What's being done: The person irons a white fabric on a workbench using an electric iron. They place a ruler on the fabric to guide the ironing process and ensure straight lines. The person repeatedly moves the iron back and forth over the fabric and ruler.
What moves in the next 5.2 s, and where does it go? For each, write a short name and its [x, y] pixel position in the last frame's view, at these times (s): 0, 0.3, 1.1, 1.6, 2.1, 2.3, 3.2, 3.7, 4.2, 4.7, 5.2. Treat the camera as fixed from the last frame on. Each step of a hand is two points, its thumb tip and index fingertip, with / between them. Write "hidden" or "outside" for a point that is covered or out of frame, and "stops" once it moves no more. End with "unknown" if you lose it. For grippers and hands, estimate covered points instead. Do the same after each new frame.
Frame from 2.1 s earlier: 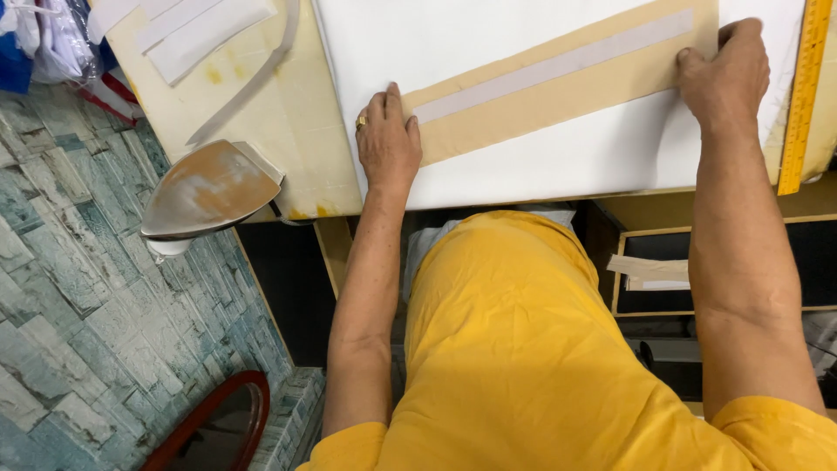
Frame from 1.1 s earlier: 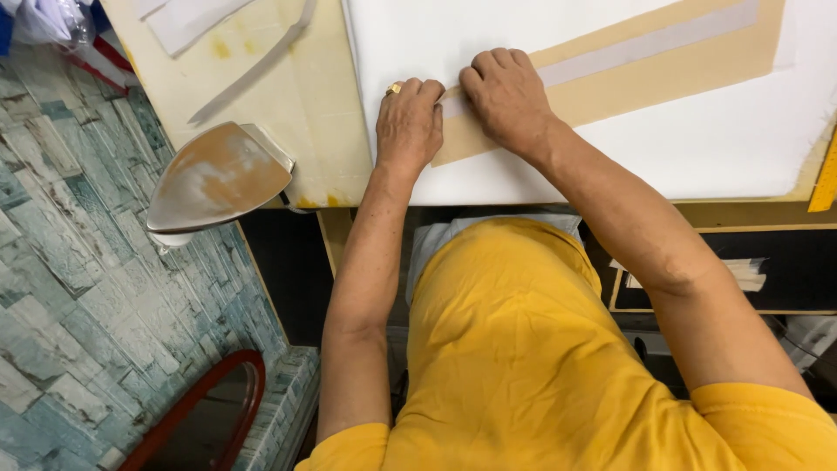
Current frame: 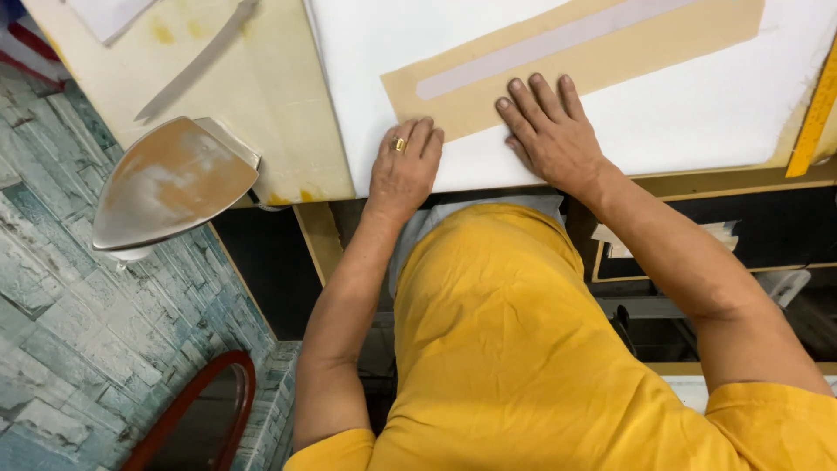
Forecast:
left hand: [428, 132]/[433, 127] [426, 126]/[432, 135] [411, 77]/[409, 74] [401, 81]/[414, 79] [392, 85]/[413, 92] [401, 83]/[415, 86] [407, 118]/[419, 93] [413, 109]/[420, 87] [343, 190]/[326, 173] [233, 199]/[217, 203] [187, 178]/[163, 187]
right hand: [505, 137]/[499, 98] [505, 139]/[500, 99] [471, 55]/[465, 56] [464, 65]/[452, 58] [459, 71]/[449, 69] [459, 75]/[448, 70] [452, 110]/[436, 80] [447, 112]/[437, 79] [445, 117]/[438, 81] [449, 122]/[443, 86] [448, 122]/[445, 84]

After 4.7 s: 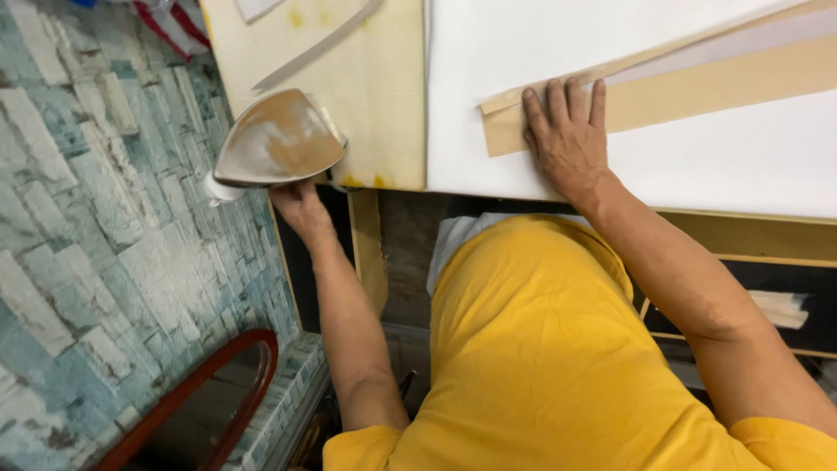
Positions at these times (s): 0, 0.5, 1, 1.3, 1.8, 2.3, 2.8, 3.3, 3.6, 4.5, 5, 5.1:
chrome electric iron with white handle: [279, 144] [280, 142] [435, 98] [499, 55] [486, 55] [478, 62] [473, 67] [476, 70] [473, 69] [487, 61] [500, 60] [502, 63]
beige fabric strip with white interfacing: [667, 81] [665, 84] [658, 84] [651, 88] [642, 91] [629, 96] [630, 97] [637, 96] stops
left hand: [314, 169]/[299, 170] [278, 144]/[257, 148] [379, 110]/[364, 108] [442, 71]/[424, 66] [447, 67]/[437, 62] [443, 77]/[431, 70] [438, 87]/[425, 78] [445, 86]/[429, 86] [447, 92]/[428, 86] [458, 97]/[441, 83] [469, 101]/[451, 84] [468, 104]/[452, 87]
right hand: [527, 126]/[529, 90] [527, 126]/[531, 89] [535, 126]/[528, 89] [535, 128]/[524, 87] [524, 127]/[524, 87] [524, 127]/[525, 88] [527, 125]/[535, 87] [587, 86]/[580, 59] [580, 80]/[570, 58] [582, 84]/[576, 74] stops

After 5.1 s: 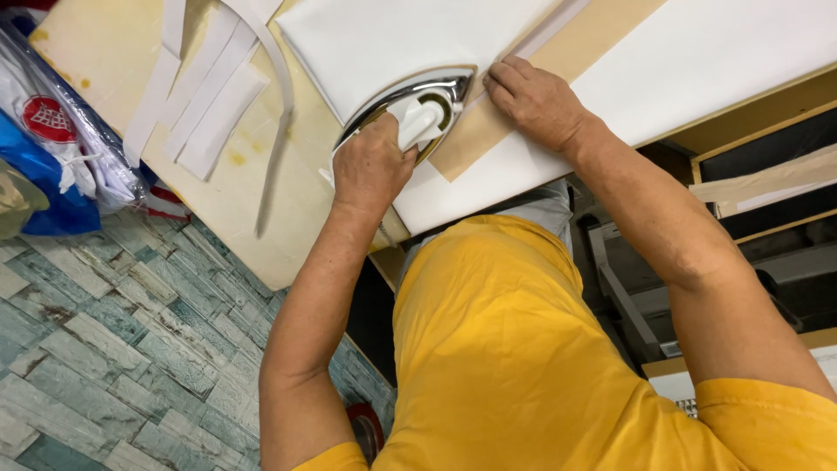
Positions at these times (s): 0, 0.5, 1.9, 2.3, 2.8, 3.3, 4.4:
chrome electric iron with white handle: [405, 118] [410, 116] [418, 107] [426, 96] [428, 97] [427, 98] [445, 82]
beige fabric strip with white interfacing: [549, 63] [554, 62] [557, 62] [556, 64] [561, 57] [559, 57] [568, 59]
left hand: [410, 150]/[386, 146] [413, 145]/[392, 143] [422, 137]/[401, 134] [428, 127]/[404, 126] [431, 129]/[409, 125] [428, 129]/[409, 126] [442, 116]/[424, 113]
right hand: [499, 82]/[489, 78] [516, 61]/[507, 54] [525, 61]/[512, 53] [524, 62]/[511, 53] [545, 23]/[526, 12] [543, 30]/[534, 32] [548, 22]/[542, 22]

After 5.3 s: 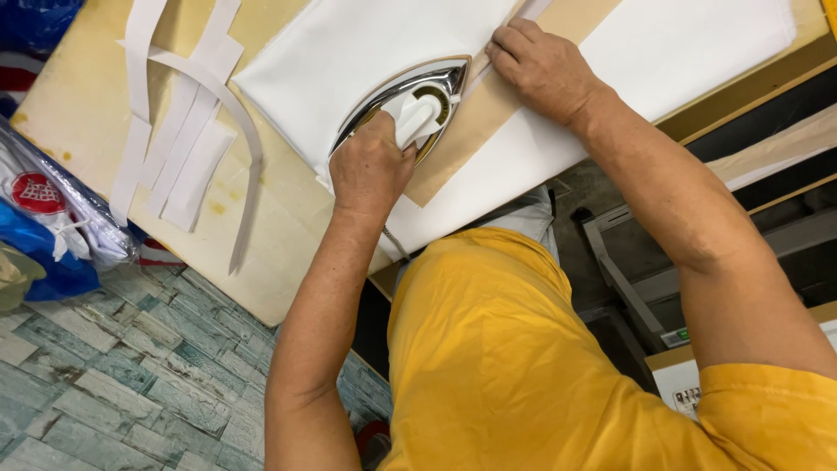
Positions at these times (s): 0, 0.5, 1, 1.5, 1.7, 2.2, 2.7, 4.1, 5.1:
chrome electric iron with white handle: [403, 113] [409, 104] [411, 103] [409, 106] [413, 100] [420, 91] [423, 89] [434, 80] [436, 78]
beige fabric strip with white interfacing: [511, 82] [509, 82] [514, 69] [513, 71] [515, 69] [519, 67] [520, 66] [526, 62] [530, 51]
left hand: [407, 146]/[384, 148] [413, 136]/[392, 134] [414, 136]/[392, 133] [414, 136]/[391, 134] [414, 132]/[393, 129] [421, 124]/[400, 122] [424, 122]/[405, 118] [435, 113]/[415, 111] [434, 108]/[418, 106]
right hand: [500, 49]/[494, 48] [504, 49]/[493, 46] [514, 24]/[498, 15] [519, 24]/[508, 28] [519, 27]/[509, 28] [519, 26]/[512, 26] [536, 0]/outside [540, 11]/[528, 9] outside

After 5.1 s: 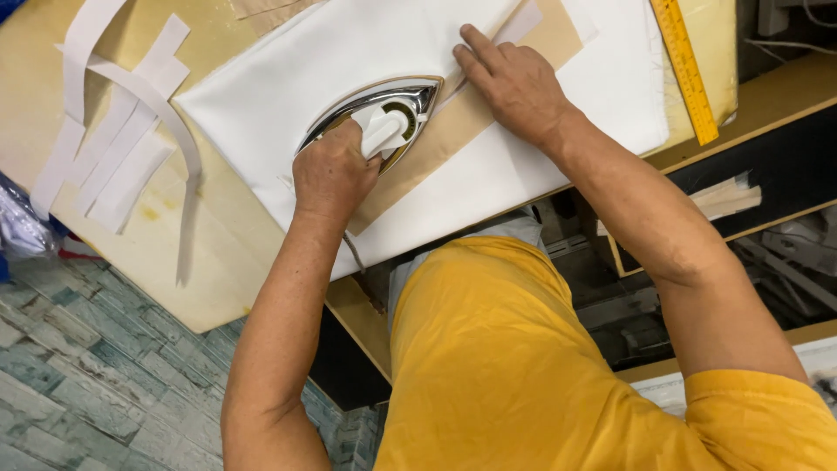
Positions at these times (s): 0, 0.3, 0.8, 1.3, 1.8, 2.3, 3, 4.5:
chrome electric iron with white handle: [370, 128] [371, 129] [372, 127] [375, 124] [386, 117] [393, 113] [393, 112] [412, 95]
left hand: [367, 153]/[350, 151] [370, 154]/[351, 152] [375, 155]/[353, 152] [379, 150]/[357, 148] [384, 144]/[365, 142] [391, 138]/[374, 134] [390, 141]/[373, 138] [411, 128]/[392, 123]
right hand: [494, 68]/[463, 47] [486, 66]/[467, 59] [477, 63]/[466, 69] [483, 73]/[469, 65] [488, 72]/[471, 63] [497, 57]/[484, 48] [506, 45]/[489, 46] [532, 36]/[504, 18]

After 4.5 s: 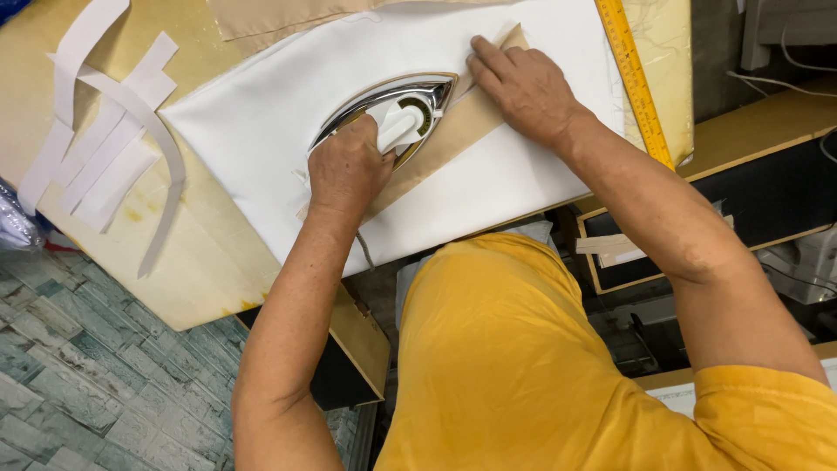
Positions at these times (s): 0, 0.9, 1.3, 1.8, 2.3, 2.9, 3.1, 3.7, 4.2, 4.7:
chrome electric iron with white handle: [386, 123] [390, 115] [399, 108] [401, 109] [402, 108] [409, 101] [411, 93] [420, 89] [429, 82] [438, 76]
left hand: [385, 152]/[365, 148] [392, 143]/[371, 139] [399, 138]/[378, 133] [403, 138]/[382, 131] [401, 136]/[383, 131] [410, 129]/[389, 124] [416, 123]/[394, 117] [423, 118]/[401, 111] [432, 112]/[410, 105] [439, 107]/[418, 99]
right hand: [500, 75]/[474, 58] [493, 71]/[481, 67] [496, 72]/[483, 67] [530, 49]/[533, 52] [504, 38]/[516, 55] [507, 42]/[519, 51] [508, 41]/[518, 51] [513, 43]/[523, 52] [518, 39]/[522, 49] [524, 37]/[525, 49]

